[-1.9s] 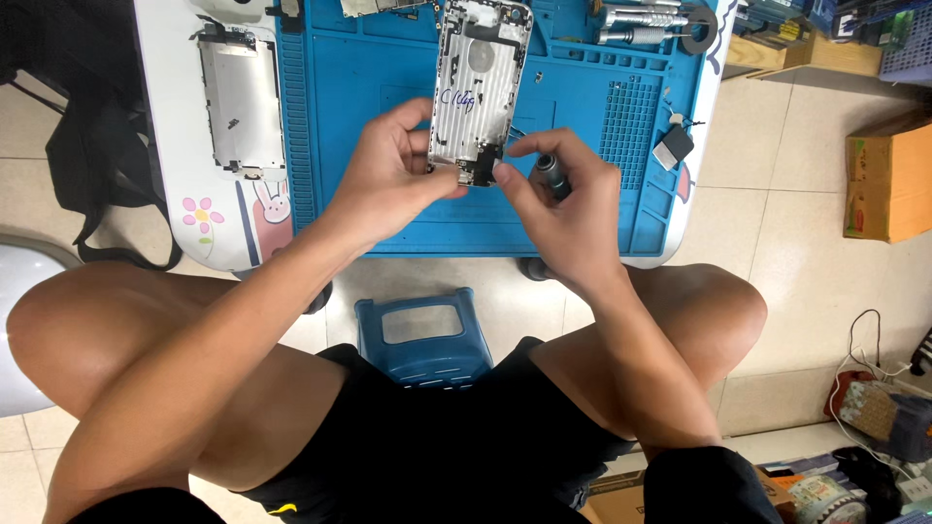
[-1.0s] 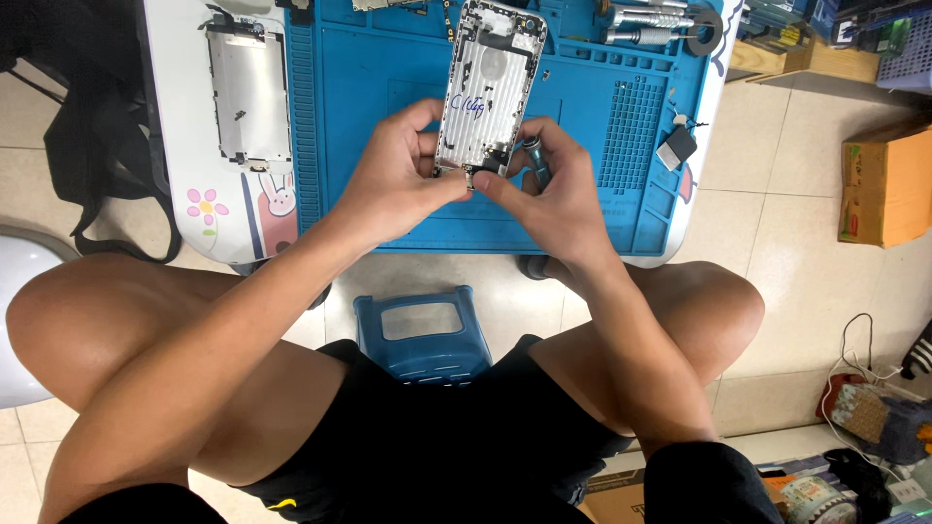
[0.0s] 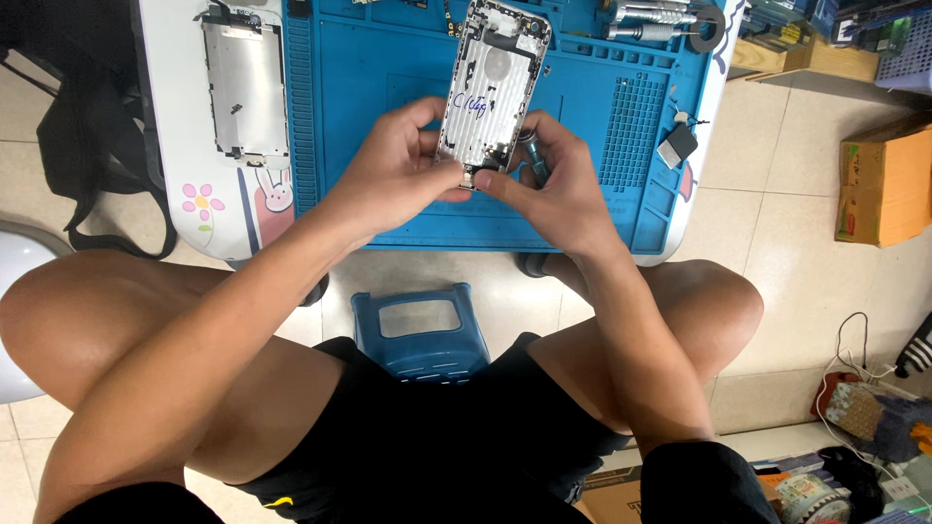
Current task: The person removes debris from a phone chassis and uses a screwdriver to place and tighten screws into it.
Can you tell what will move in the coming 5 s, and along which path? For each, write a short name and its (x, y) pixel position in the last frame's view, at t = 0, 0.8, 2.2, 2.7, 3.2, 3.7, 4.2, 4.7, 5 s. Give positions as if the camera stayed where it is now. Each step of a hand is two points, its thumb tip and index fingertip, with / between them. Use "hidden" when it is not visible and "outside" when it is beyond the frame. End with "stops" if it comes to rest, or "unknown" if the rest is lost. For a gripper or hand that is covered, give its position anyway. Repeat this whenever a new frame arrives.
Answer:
silver phone chassis: (492, 90) (492, 94) (478, 80) (479, 77) (490, 86) (489, 108) (509, 123) (498, 110) (497, 101)
teal precision screwdriver: (534, 157) (534, 159) (552, 147) (513, 186) (506, 176) (544, 162) (527, 180) (544, 171) (544, 165)
left hand: (467, 170)/(484, 124) (472, 171)/(483, 126) (470, 167)/(477, 111) (472, 156)/(477, 104) (470, 166)/(482, 119) (457, 137)/(444, 58) (490, 150)/(502, 156) (480, 158)/(491, 153) (478, 154)/(487, 151)
right hand: (476, 173)/(494, 141) (474, 173)/(492, 144) (487, 154)/(507, 127) (478, 166)/(479, 153) (482, 175)/(482, 166) (504, 149)/(508, 155) (511, 150)/(506, 161) (506, 141)/(495, 141) (486, 155)/(485, 152)

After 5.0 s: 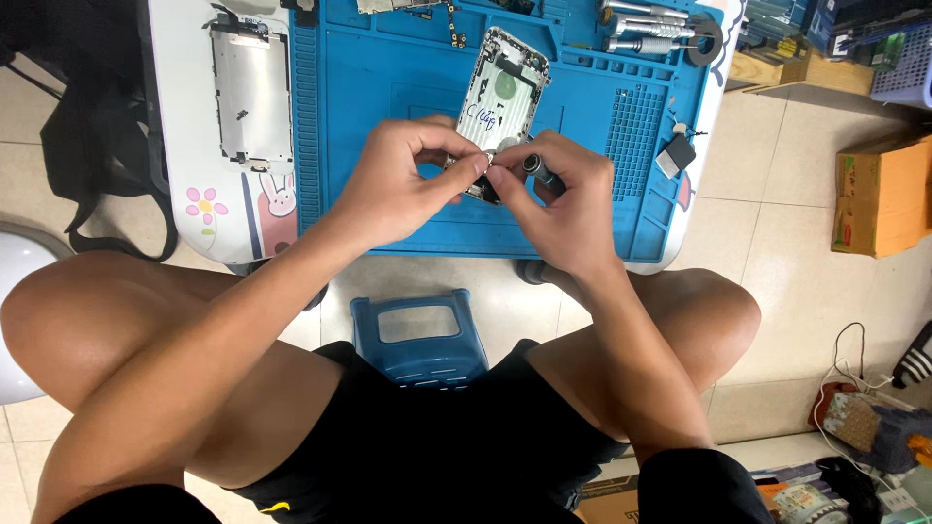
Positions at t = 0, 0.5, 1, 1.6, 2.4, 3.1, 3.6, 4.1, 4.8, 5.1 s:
silver phone chassis: (499, 112) (502, 125) (502, 130) (501, 125) (508, 152) (516, 112) (515, 118) (516, 116) (503, 92) (500, 88)
teal precision screwdriver: (545, 175) (544, 172) (533, 188) (537, 175) (503, 188) (535, 183) (517, 188) (511, 192) (565, 164) (543, 168)
left hand: (480, 163)/(489, 160) (482, 154)/(495, 168) (487, 156)/(497, 170) (486, 148)/(499, 156) (476, 158)/(483, 132) (473, 150)/(484, 121) (469, 160)/(503, 144) (469, 182)/(501, 142) (476, 158)/(482, 127) (466, 153)/(477, 125)
right hand: (488, 164)/(487, 162) (497, 163)/(494, 160) (501, 161)/(497, 163) (500, 162)/(495, 161) (508, 180)/(487, 170) (492, 181)/(489, 188) (487, 185)/(486, 182) (488, 184)/(484, 180) (515, 154)/(538, 143) (484, 167)/(500, 132)

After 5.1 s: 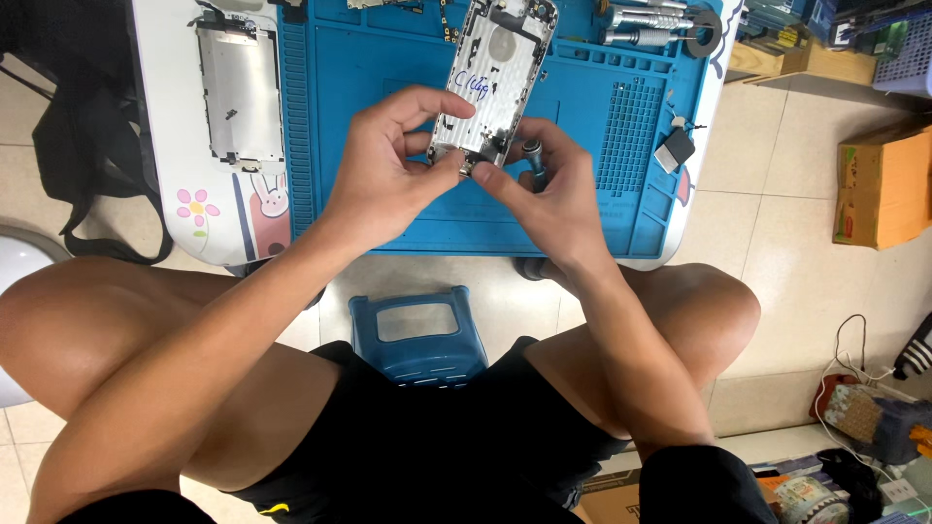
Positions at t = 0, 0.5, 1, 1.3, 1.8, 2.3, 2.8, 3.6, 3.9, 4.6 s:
silver phone chassis: (492, 83) (500, 92) (501, 93) (503, 94) (505, 92) (502, 92) (502, 96) (479, 83) (474, 73) (486, 115)
teal precision screwdriver: (537, 164) (540, 160) (534, 164) (532, 164) (532, 165) (531, 167) (529, 166) (534, 158) (590, 120) (711, 102)
left hand: (459, 150)/(469, 121) (466, 159)/(476, 130) (465, 160)/(477, 137) (466, 165)/(470, 143) (452, 155)/(471, 141) (466, 164)/(466, 145) (463, 174)/(464, 150) (459, 166)/(446, 143) (458, 155)/(438, 133) (468, 184)/(458, 165)
right hand: (477, 164)/(494, 128) (474, 167)/(496, 166) (472, 173)/(485, 141) (472, 172)/(485, 145) (475, 172)/(488, 142) (475, 173)/(488, 145) (474, 175)/(482, 146) (476, 169)/(505, 137) (567, 124)/(550, 120) (729, 92)/(689, 95)

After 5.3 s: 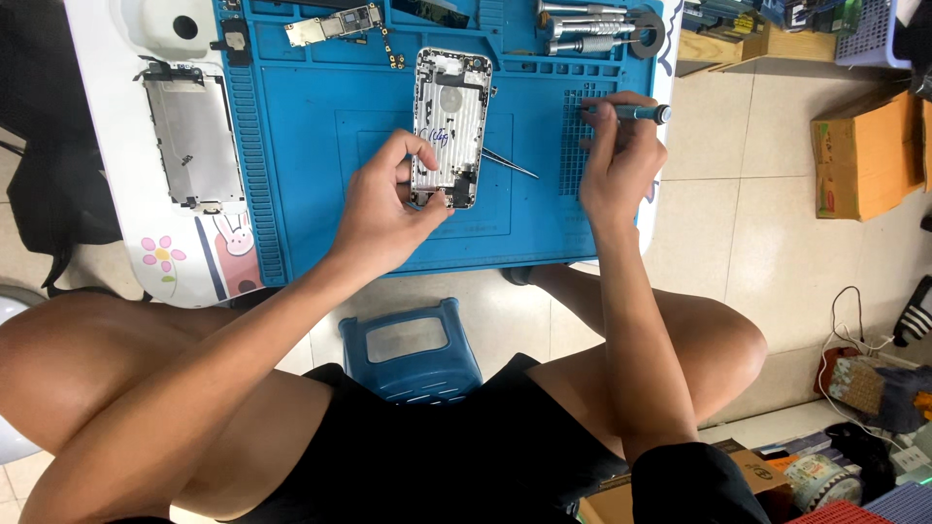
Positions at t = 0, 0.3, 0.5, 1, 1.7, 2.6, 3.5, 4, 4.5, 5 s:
silver phone chassis: (450, 128) (451, 130) (454, 133) (458, 136) (459, 137) (449, 130) (429, 122) (418, 112) (428, 135) (431, 136)
teal precision screwdriver: (626, 112) (619, 109) (618, 109) (614, 108) (621, 109) (602, 97) (568, 88) (557, 95) (493, 127) (484, 143)
left hand: (434, 200)/(434, 169) (440, 197)/(431, 174) (443, 200)/(433, 177) (446, 201)/(437, 179) (449, 205)/(438, 178) (438, 197)/(429, 175) (425, 190)/(412, 168) (422, 177)/(427, 184) (425, 199)/(448, 164) (430, 202)/(450, 172)
right hand: (611, 107)/(608, 99) (601, 103)/(598, 103) (597, 103)/(597, 100) (595, 102)/(596, 100) (597, 101)/(597, 98) (584, 91)/(576, 96) (552, 81)/(543, 90) (535, 96)/(516, 108) (463, 128)/(460, 143) (449, 148)/(454, 157)

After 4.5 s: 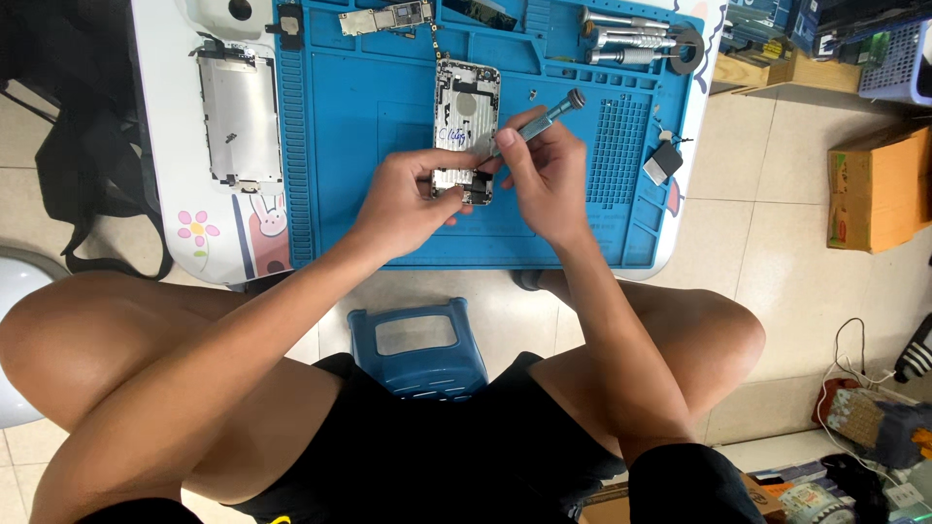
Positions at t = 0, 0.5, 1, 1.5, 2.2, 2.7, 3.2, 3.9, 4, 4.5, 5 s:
silver phone chassis: (466, 131) (468, 132) (467, 126) (460, 116) (447, 101) (448, 106) (458, 113) (459, 117) stops
teal precision screwdriver: (533, 128) (524, 142) (548, 134) (556, 143) (554, 155) (584, 150) (628, 149) (637, 138) (638, 138) (662, 133) (647, 141)
left hand: (457, 194)/(482, 161) (461, 198)/(483, 169) (458, 192)/(480, 162) (452, 184)/(475, 143) (445, 173)/(463, 137) (442, 177)/(463, 141) (449, 183)/(469, 149) (449, 187)/(471, 152) (449, 186)/(471, 151) (460, 178)/(473, 153) (459, 179)/(475, 155)
right hand: (504, 126)/(498, 141) (489, 145)/(492, 154) (504, 133)/(507, 139) (545, 123)/(512, 113) (551, 140)/(537, 117) (572, 123)/(567, 114) (612, 124)/(602, 125) (615, 121)/(611, 109) (615, 122)/(611, 109) (637, 109)/(631, 105) (637, 131)/(631, 123)

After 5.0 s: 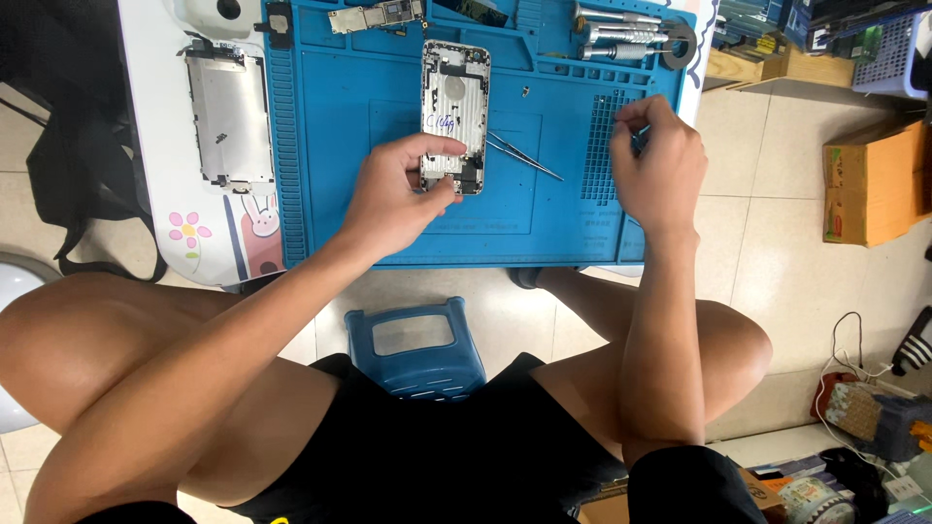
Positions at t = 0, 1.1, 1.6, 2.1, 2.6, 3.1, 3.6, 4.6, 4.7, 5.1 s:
silver phone chassis: (454, 118) (456, 119) (456, 120) (457, 121) (458, 120) (459, 123) (459, 124) (433, 110) (431, 110) (443, 116)
teal precision screwdriver: (641, 137) (620, 135) (619, 136) (620, 138) (615, 139) (615, 137) (622, 135) (546, 133) (539, 132) (488, 183)
left hand: (452, 178)/(467, 153) (445, 187)/(467, 152) (445, 189)/(467, 154) (456, 180)/(469, 157) (456, 180)/(470, 157) (456, 182)/(470, 160) (455, 184)/(471, 162) (435, 173)/(448, 149) (433, 174)/(446, 150) (438, 183)/(460, 156)
right hand: (630, 127)/(624, 120) (610, 123)/(602, 115) (613, 124)/(604, 117) (609, 125)/(597, 110) (597, 124)/(591, 117) (599, 119)/(593, 122) (597, 121)/(605, 110) (541, 112)/(526, 121) (541, 125)/(524, 123) (471, 172)/(467, 152)

